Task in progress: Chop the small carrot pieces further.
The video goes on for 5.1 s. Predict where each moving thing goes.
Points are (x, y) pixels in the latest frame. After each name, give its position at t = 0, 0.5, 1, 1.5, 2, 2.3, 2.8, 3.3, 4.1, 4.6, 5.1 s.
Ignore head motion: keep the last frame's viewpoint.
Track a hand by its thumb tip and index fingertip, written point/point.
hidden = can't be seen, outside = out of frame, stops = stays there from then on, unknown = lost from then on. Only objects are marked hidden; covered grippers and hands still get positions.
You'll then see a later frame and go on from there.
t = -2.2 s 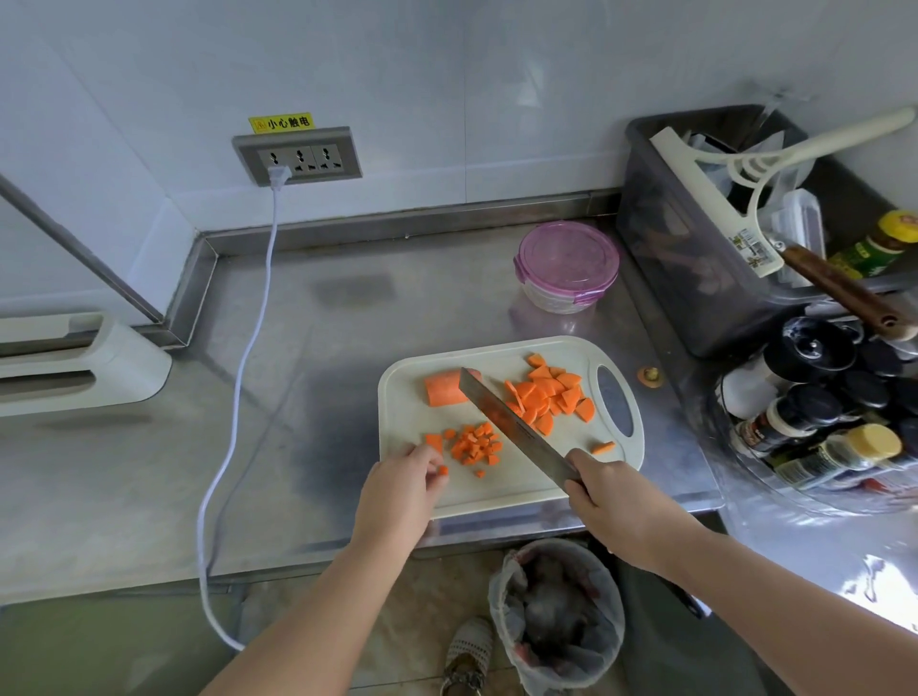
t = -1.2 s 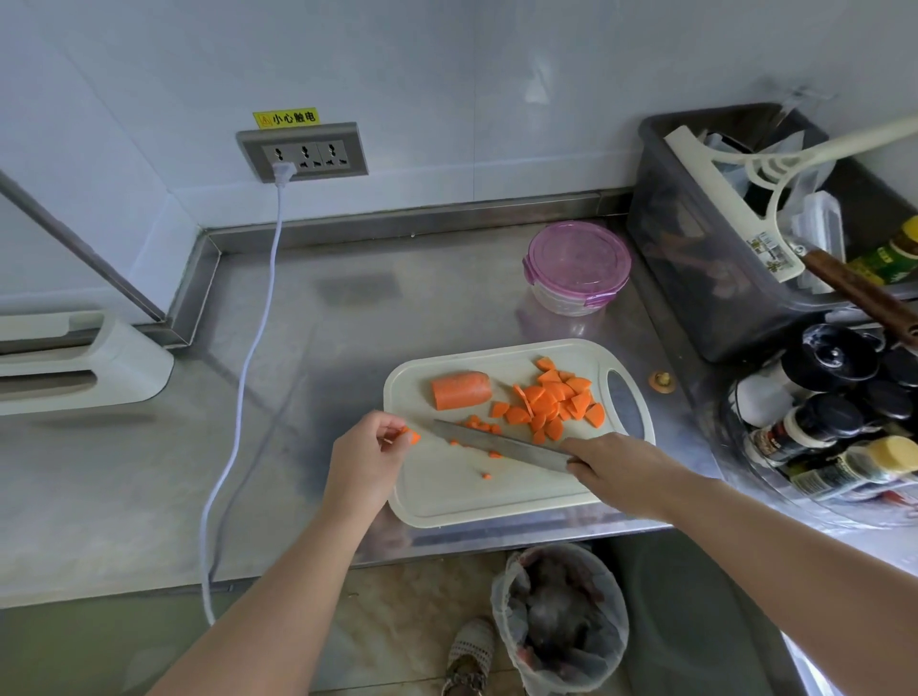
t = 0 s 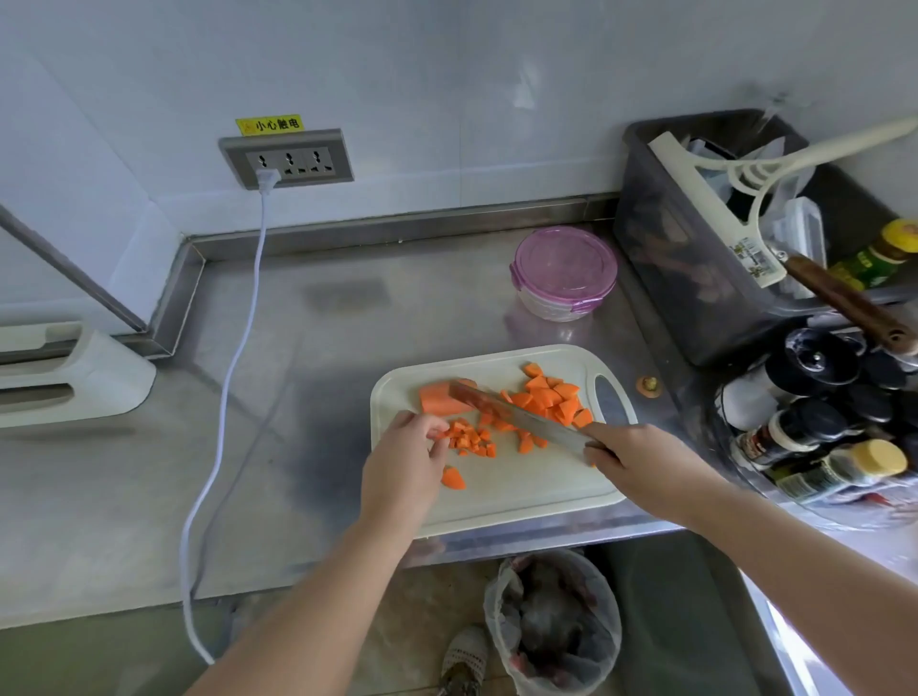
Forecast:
kitchen knife: (539, 425) (586, 397) (581, 393) (578, 395) (562, 414) (566, 414) (575, 407) (564, 417) (559, 415) (563, 422) (564, 423)
single carrot slice: (453, 478) hidden hidden hidden hidden hidden hidden (454, 477) (476, 491) hidden hidden
small stack of carrot slices: (495, 419) (515, 409) (515, 416) (500, 468) (486, 488) (486, 485) (488, 490) (488, 490) (487, 488) (489, 485) (494, 485)
left hand: (442, 430)/(444, 422) (517, 418)/(510, 393) (521, 419)/(520, 403) (513, 474)/(507, 462) (496, 488)/(501, 447) (498, 483)/(497, 463) (526, 450)/(517, 450) (457, 482)/(454, 457) (480, 476)/(493, 459) (497, 482)/(507, 460) (504, 482)/(507, 462)
right hand: (589, 442)/(580, 447) (623, 429)/(634, 444) (623, 425)/(637, 444) (617, 428)/(621, 446) (606, 443)/(608, 465) (610, 442)/(616, 463) (618, 438)/(627, 458) (609, 446)/(615, 470) (601, 442)/(604, 456) (609, 455)/(622, 476) (610, 456)/(622, 481)

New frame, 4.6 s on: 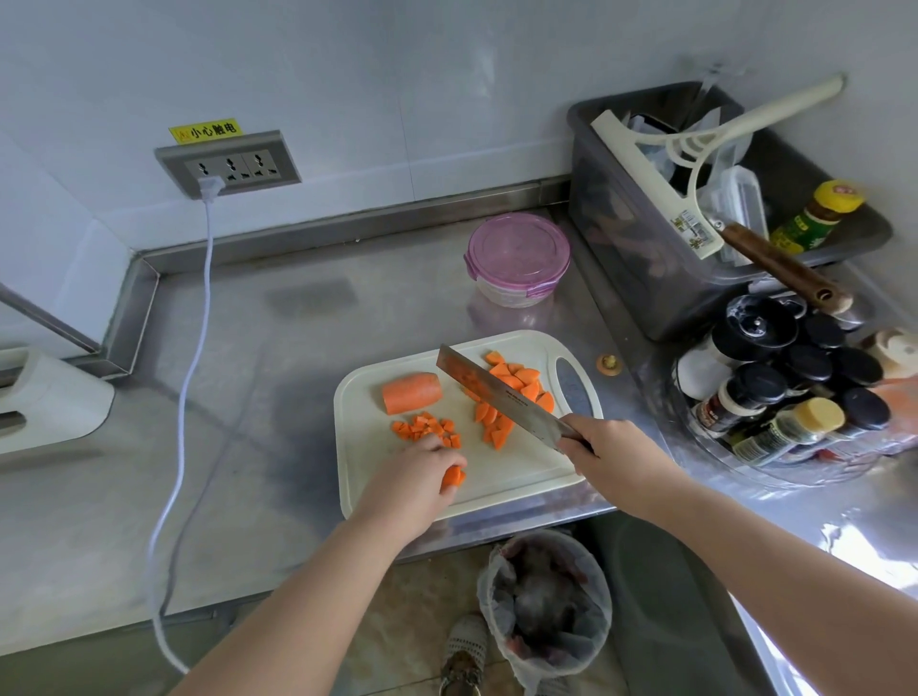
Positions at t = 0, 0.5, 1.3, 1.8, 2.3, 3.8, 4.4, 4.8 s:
kitchen knife: (516, 408) (517, 408) (515, 414) (469, 436) (434, 473) (423, 464) stops
small stack of carrot slices: (453, 476) (458, 476) (458, 481) (385, 470) (383, 472) (401, 467) stops
left hand: (460, 472)/(470, 450) (467, 472)/(471, 452) (460, 480)/(466, 460) (387, 470)/(378, 437) (384, 462)/(382, 460) (398, 466)/(399, 463) stops
right hand: (564, 436)/(575, 455) (565, 436)/(575, 460) (561, 443)/(574, 466) (515, 458)/(528, 478) (469, 490)/(473, 506) (478, 471)/(461, 462) (491, 474)/(463, 453) (500, 473)/(473, 462)

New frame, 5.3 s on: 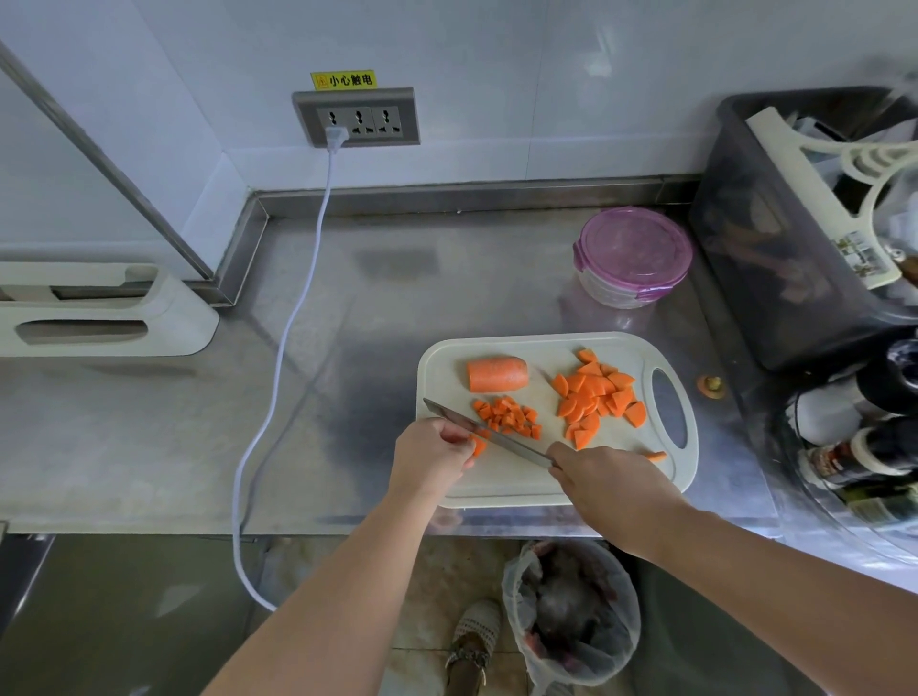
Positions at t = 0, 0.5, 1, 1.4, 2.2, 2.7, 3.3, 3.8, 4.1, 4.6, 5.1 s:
kitchen knife: (508, 442) (505, 451) (505, 453) (505, 457) (517, 429) (552, 414) (546, 416) (538, 431) (520, 445) (504, 454) (503, 458)
left hand: (471, 437)/(473, 437) (474, 444)/(476, 454) (475, 445)/(477, 449) (476, 448)/(478, 449) (457, 436)/(462, 441) (503, 423)/(495, 420) (476, 446)/(490, 424) (485, 440)/(482, 432) (481, 442)/(471, 433) (459, 445)/(463, 433) (474, 452)/(465, 430)
right hand: (563, 471)/(553, 460) (560, 482)/(548, 470) (563, 484)/(546, 466) (574, 491)/(547, 466) (560, 455)/(562, 455) (590, 443)/(585, 439) (580, 445)/(578, 439) (572, 455)/(577, 460) (557, 479)/(557, 473) (543, 491)/(537, 483) (543, 501)/(535, 486)

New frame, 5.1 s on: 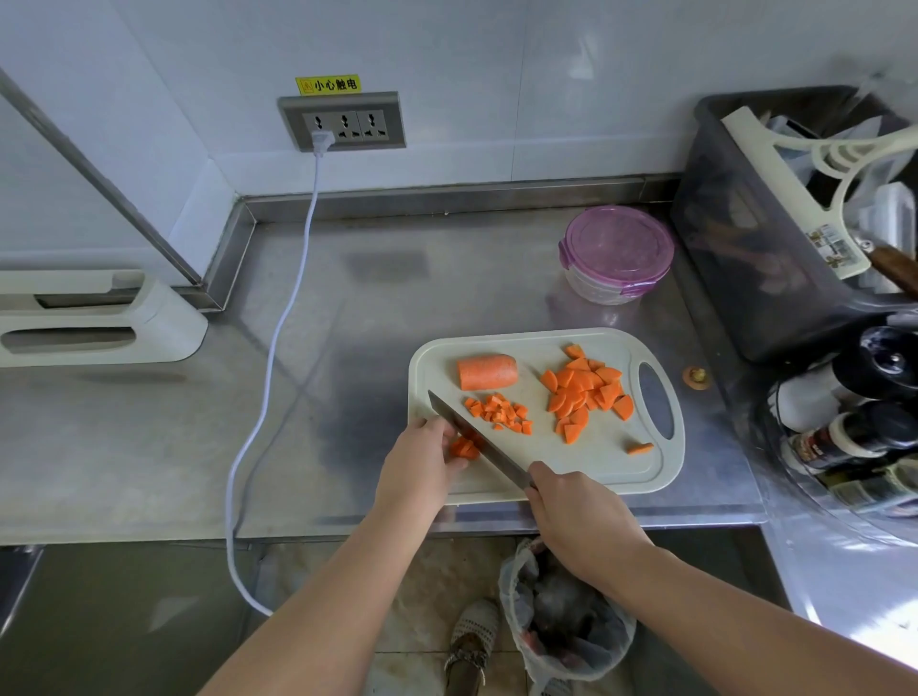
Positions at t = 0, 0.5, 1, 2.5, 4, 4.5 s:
kitchen knife: (495, 453) (491, 448) (484, 454) (484, 459) (486, 458) (512, 429)
left hand: (466, 449)/(457, 428) (475, 444)/(457, 433) (418, 395)/(419, 376) (450, 454)/(450, 445) (450, 459)/(450, 453) (479, 448)/(458, 422)
right hand: (534, 495)/(527, 481) (530, 483)/(526, 475) (536, 499)/(522, 481) (541, 506)/(524, 486) (535, 504)/(520, 483) (552, 464)/(547, 449)

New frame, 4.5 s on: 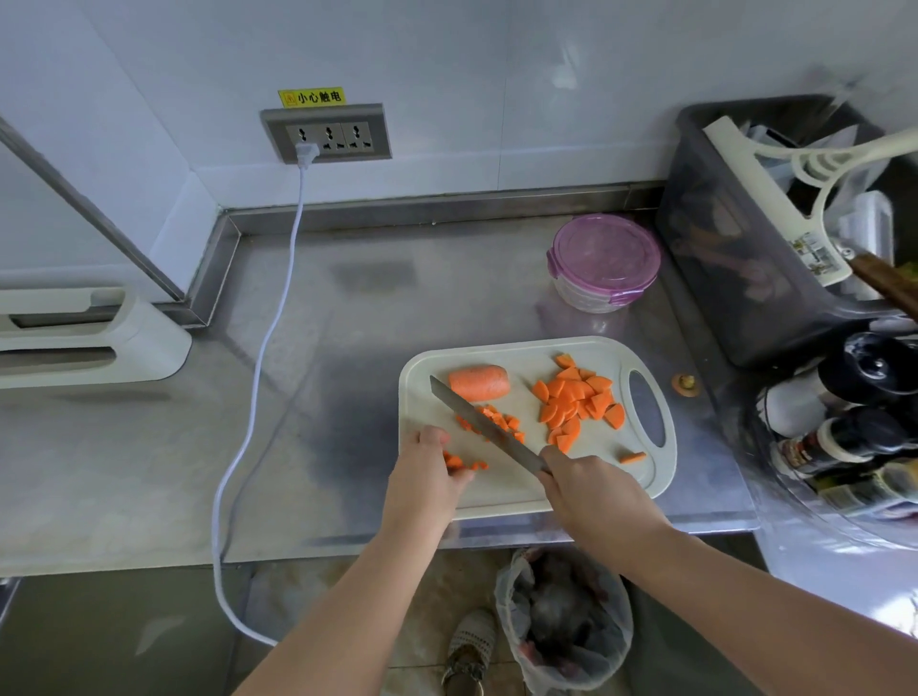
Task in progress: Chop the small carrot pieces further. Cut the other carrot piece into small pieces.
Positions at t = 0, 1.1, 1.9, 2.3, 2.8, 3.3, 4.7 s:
kitchen knife: (505, 441) (522, 459) (551, 451) (579, 442) (659, 382) (659, 381) (646, 383)
left hand: (472, 460)/(450, 434) (445, 415)/(478, 419) (477, 427)/(520, 435) (473, 374)/(497, 370) (543, 380)/(556, 359) (545, 382)/(557, 369) (563, 399)/(570, 383)
right hand: (546, 476)/(541, 460) (556, 458)/(552, 446) (616, 489)/(603, 465) (650, 475)/(633, 459) (684, 421)/(696, 437) (687, 419)/(692, 437) (676, 419)/(674, 424)

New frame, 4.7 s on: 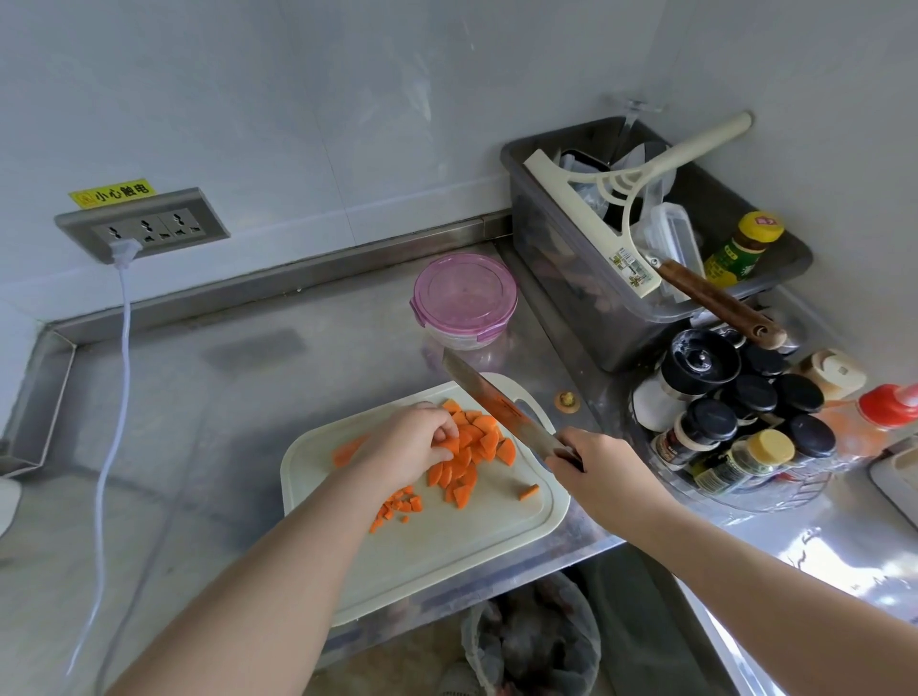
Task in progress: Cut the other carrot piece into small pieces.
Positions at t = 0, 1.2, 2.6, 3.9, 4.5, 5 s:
kitchen knife: (516, 420) (417, 551) (394, 557) (400, 561) (384, 565) (377, 560)
small stack of carrot slices: (448, 442) (353, 579) (342, 552) (342, 549) (345, 552) (338, 546)
left hand: (451, 450)/(456, 432) (355, 590)/(341, 559) (345, 551)/(342, 547) (341, 553)/(341, 531) (349, 551)/(343, 548) (332, 541)/(337, 542)
right hand: (550, 450)/(549, 456) (463, 555)/(470, 574) (429, 577)/(431, 583) (435, 587)/(435, 580) (416, 601)/(419, 593) (409, 598)/(420, 593)

